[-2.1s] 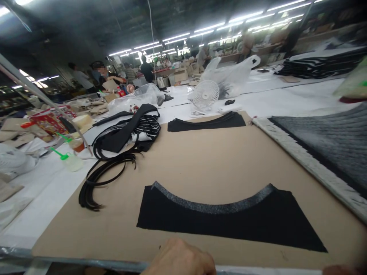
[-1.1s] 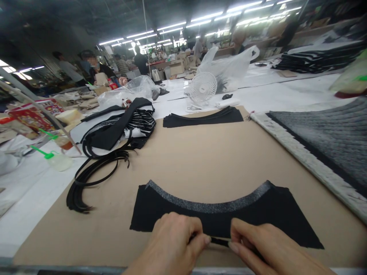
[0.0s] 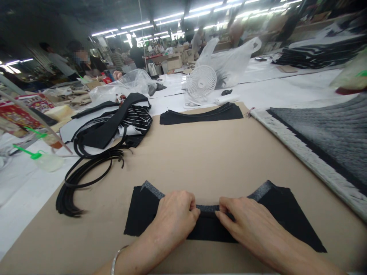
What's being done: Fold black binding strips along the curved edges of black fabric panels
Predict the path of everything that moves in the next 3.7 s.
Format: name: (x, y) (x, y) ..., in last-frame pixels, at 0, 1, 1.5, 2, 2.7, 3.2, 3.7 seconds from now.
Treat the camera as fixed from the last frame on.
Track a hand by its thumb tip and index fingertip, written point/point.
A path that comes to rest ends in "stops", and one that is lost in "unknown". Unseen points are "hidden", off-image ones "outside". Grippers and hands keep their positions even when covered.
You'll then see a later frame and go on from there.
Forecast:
black binding strip: (208, 214) (209, 214) (208, 212) (208, 213) (218, 214) (219, 215) (224, 214)
left hand: (194, 208)/(193, 215) (197, 208)/(195, 215) (197, 208)/(194, 214) (196, 209)/(193, 207) (204, 228)/(220, 216) (205, 222)/(225, 214) (210, 221)/(225, 217)
right hand: (223, 209)/(226, 221) (222, 209)/(227, 219) (222, 209)/(226, 218) (222, 208)/(225, 215) (232, 210)/(239, 211) (268, 206)/(269, 211) (262, 206)/(268, 209)

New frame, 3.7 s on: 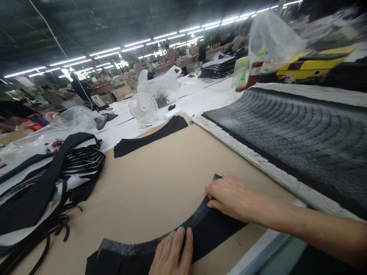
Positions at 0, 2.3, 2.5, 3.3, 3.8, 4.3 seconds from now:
black binding strip: (186, 230) (184, 234) (177, 238) (182, 234) (163, 250) (157, 251)
left hand: (176, 247)/(190, 231) (197, 239)/(200, 220) (198, 240)/(200, 220) (185, 265)/(187, 238) (116, 269)/(123, 255) (119, 263)/outside
right hand: (212, 203)/(216, 203) (219, 181)/(220, 182) (217, 185)/(215, 190) (212, 233)/(192, 232) (195, 252)/(166, 256) (189, 243)/(160, 253)

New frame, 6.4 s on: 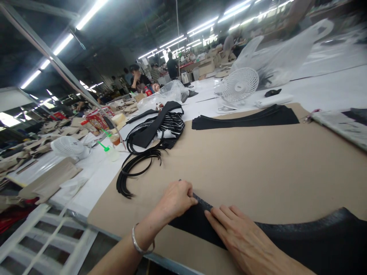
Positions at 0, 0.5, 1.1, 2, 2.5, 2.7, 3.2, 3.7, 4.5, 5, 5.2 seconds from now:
black binding strip: (244, 231) (241, 228) (237, 226) (228, 223) (229, 223) (229, 222) (225, 219) (222, 219) (223, 217) stops
black fabric panel with curved edge: (241, 244) (241, 244) (241, 244) (241, 244) (241, 244) (241, 244) (213, 233) (208, 231) (210, 228) stops
left hand: (193, 201)/(191, 200) (184, 191)/(185, 191) (185, 192)/(180, 185) (174, 199)/(184, 189) (174, 198)/(184, 190) (175, 191)/(183, 185) (181, 190)/(184, 188) (179, 188)/(184, 186) (181, 183)/(186, 187) (177, 186)/(186, 189) (176, 188)/(185, 188)
right hand: (224, 230)/(205, 216) (225, 231)/(205, 216) (221, 227)/(203, 215) (204, 220)/(192, 206) (205, 217)/(191, 205) (200, 212)/(192, 208) (189, 196)/(188, 190) (188, 192)/(186, 191) (193, 192)/(186, 191) (195, 198)/(186, 191) (193, 201)/(186, 193)

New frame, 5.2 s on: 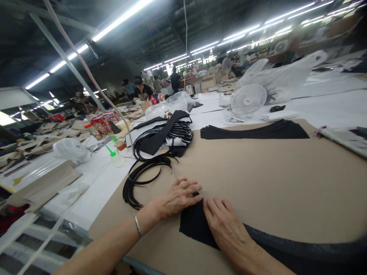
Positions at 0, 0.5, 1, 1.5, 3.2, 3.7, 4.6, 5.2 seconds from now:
left hand: (195, 200)/(204, 201) (190, 206)/(200, 201) (191, 206)/(200, 201) (191, 207)/(200, 201) (190, 209)/(202, 197) (187, 209)/(199, 199) (191, 195)/(197, 196) (196, 198)/(199, 201)
right hand: (213, 215)/(204, 206) (210, 205)/(201, 201) (210, 204)/(199, 199) (202, 188)/(195, 193) (201, 198)/(194, 200) (205, 196)/(195, 196) (206, 205)/(202, 205) (208, 208)/(201, 206)

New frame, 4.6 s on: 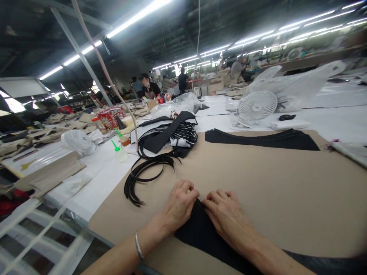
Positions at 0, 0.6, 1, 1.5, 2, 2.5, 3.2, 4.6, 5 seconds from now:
left hand: (193, 197)/(198, 199) (197, 200)/(200, 204) (195, 196)/(201, 198) (198, 200)/(200, 203) (198, 196)/(200, 200) (189, 205)/(199, 202) (187, 209)/(198, 204) (186, 210)/(195, 206) (195, 209)/(201, 206)
right hand: (208, 208)/(203, 208) (209, 212)/(202, 209) (209, 212)/(201, 208) (210, 211)/(202, 210) (209, 212)/(201, 209) (210, 209)/(200, 199) (208, 208)/(196, 203) (205, 201)/(194, 199) (224, 222)/(217, 210)

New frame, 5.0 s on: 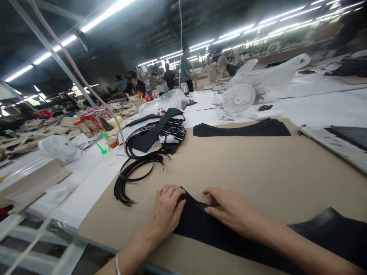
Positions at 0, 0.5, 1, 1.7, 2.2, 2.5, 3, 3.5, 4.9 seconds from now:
black binding strip: (235, 227) (237, 226) (236, 226) (238, 228) (240, 228) (240, 229) (240, 229) (240, 227) (243, 227)
black fabric panel with curved edge: (231, 240) (233, 241) (232, 240) (234, 240) (236, 241) (236, 241) (236, 241) (240, 243) (247, 243)
left hand: (183, 200)/(188, 197) (199, 207)/(206, 209) (198, 204)/(211, 210) (189, 222)/(208, 210) (192, 217)/(207, 209) (185, 204)/(195, 196) (185, 198)/(192, 192) (213, 218)/(225, 218) (217, 236)/(233, 225)
right hand: (209, 208)/(204, 199) (215, 215)/(213, 214) (215, 213)/(211, 212) (218, 217)/(209, 216) (218, 219)/(206, 213) (216, 220)/(206, 213) (216, 217)/(208, 214) (237, 227)/(235, 220) (256, 235)/(255, 236)

